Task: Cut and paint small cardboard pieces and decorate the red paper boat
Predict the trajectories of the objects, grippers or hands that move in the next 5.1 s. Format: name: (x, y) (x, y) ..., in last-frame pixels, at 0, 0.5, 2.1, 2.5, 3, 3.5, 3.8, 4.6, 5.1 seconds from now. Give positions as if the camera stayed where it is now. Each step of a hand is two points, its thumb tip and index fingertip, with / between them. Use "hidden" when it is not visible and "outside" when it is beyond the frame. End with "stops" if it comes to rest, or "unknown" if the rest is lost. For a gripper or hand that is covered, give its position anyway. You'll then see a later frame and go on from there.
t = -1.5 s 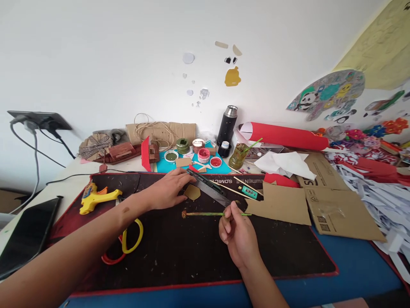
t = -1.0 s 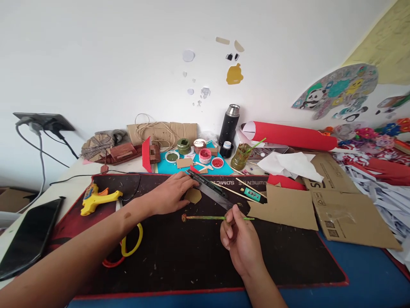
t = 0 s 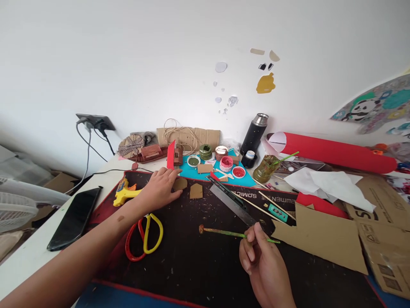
green-handled paintbrush: (237, 234) (237, 234) (253, 207) (284, 173) (278, 171) (276, 167) stops
metal ruler: (233, 206) (233, 206) (233, 206) (233, 206) (233, 206) (233, 206) (233, 206) (231, 203) (253, 201)
left hand: (182, 189)/(183, 172) (188, 190)/(185, 169) (183, 182)/(187, 161) (167, 189)/(176, 174) unknown
right hand: (258, 222)/(249, 243) (258, 221)/(249, 242) (280, 205)/(259, 219) (277, 171)/(267, 171) (270, 172)/(264, 166) (274, 181)/(278, 165) (278, 196)/(275, 188) (244, 216)/(251, 224) (261, 209)/(269, 218)

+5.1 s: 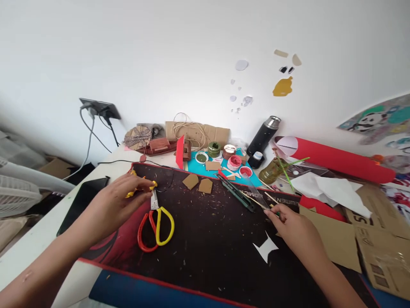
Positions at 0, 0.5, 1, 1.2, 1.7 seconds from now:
metal ruler: (261, 200) (254, 200) (262, 213) (262, 213) (269, 214)
left hand: (153, 193)/(153, 188) (168, 241)/(164, 244) (197, 236)/(197, 231) (205, 231)/(207, 227) (207, 221)/(209, 221)
right hand: (267, 209)/(274, 217) (260, 213)/(260, 218) (232, 225)/(230, 230) (239, 223)/(235, 228) (270, 233)/(267, 236)

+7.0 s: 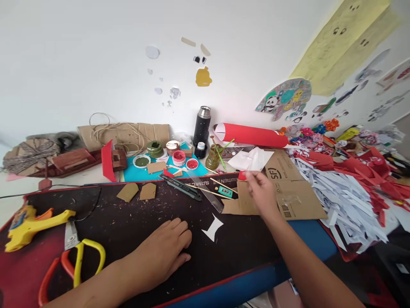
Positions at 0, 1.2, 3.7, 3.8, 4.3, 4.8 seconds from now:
left hand: (185, 253)/(185, 252) (167, 269)/(179, 253) unknown

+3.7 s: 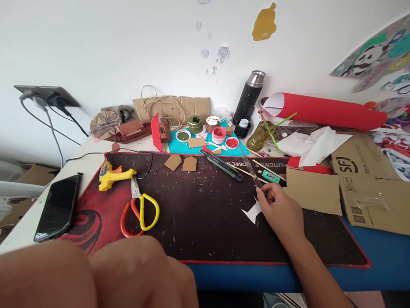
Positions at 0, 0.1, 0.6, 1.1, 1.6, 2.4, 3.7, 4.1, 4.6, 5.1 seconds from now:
red paper boat with brown canopy: (160, 132) (160, 132) (160, 132) (160, 132) (160, 132) (160, 132) (160, 132) (161, 133) (173, 127) (207, 162)
right hand: (258, 188)/(263, 194) (257, 189)/(262, 194) (257, 190)/(261, 195) (261, 188)/(265, 195) (258, 190)/(262, 189) (254, 195)/(257, 191) (214, 193)/(214, 195) (219, 189)/(217, 193) (218, 184)/(216, 190) (220, 156)/(214, 160)

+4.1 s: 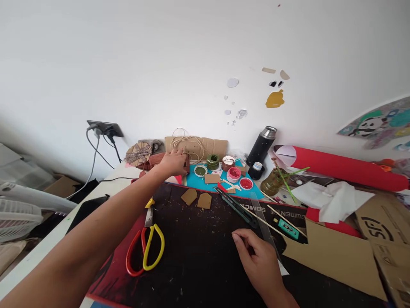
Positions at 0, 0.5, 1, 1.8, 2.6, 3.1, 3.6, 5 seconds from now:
red paper boat with brown canopy: (183, 166) (197, 166) (225, 204) (223, 211) (217, 208) (217, 211) (219, 213) (223, 224)
left hand: (186, 174)/(188, 158) (200, 174)/(196, 154) (228, 220)/(225, 192) (224, 225)/(219, 188) (222, 216)/(217, 192) (226, 218)/(220, 192) (220, 209)/(220, 191) (225, 227)/(226, 199)
right hand: (235, 235)/(231, 239) (234, 229)/(231, 235) (238, 201)/(231, 202) (229, 213)/(223, 201) (218, 228)/(220, 206) (218, 228)/(220, 211) (221, 226)/(219, 209) (234, 214)/(225, 210)

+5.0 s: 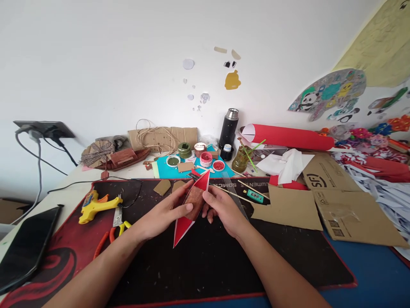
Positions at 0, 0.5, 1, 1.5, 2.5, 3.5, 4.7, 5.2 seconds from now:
red paper boat with brown canopy: (193, 204) (193, 201) (194, 199) (192, 198) (191, 200) (189, 195) (190, 205) (192, 206)
left hand: (193, 205)/(196, 181) (199, 213)/(197, 179) (200, 214)/(197, 178) (194, 200)/(194, 179) (193, 195)/(195, 183) (190, 192)/(191, 183) (193, 195)/(196, 184) (193, 197)/(196, 185)
right hand: (200, 191)/(195, 192) (201, 190)/(195, 189) (202, 189)/(196, 185) (202, 189)/(197, 183) (198, 195)/(193, 188) (194, 200)/(192, 189) (197, 195)/(194, 191) (198, 196)/(194, 193)

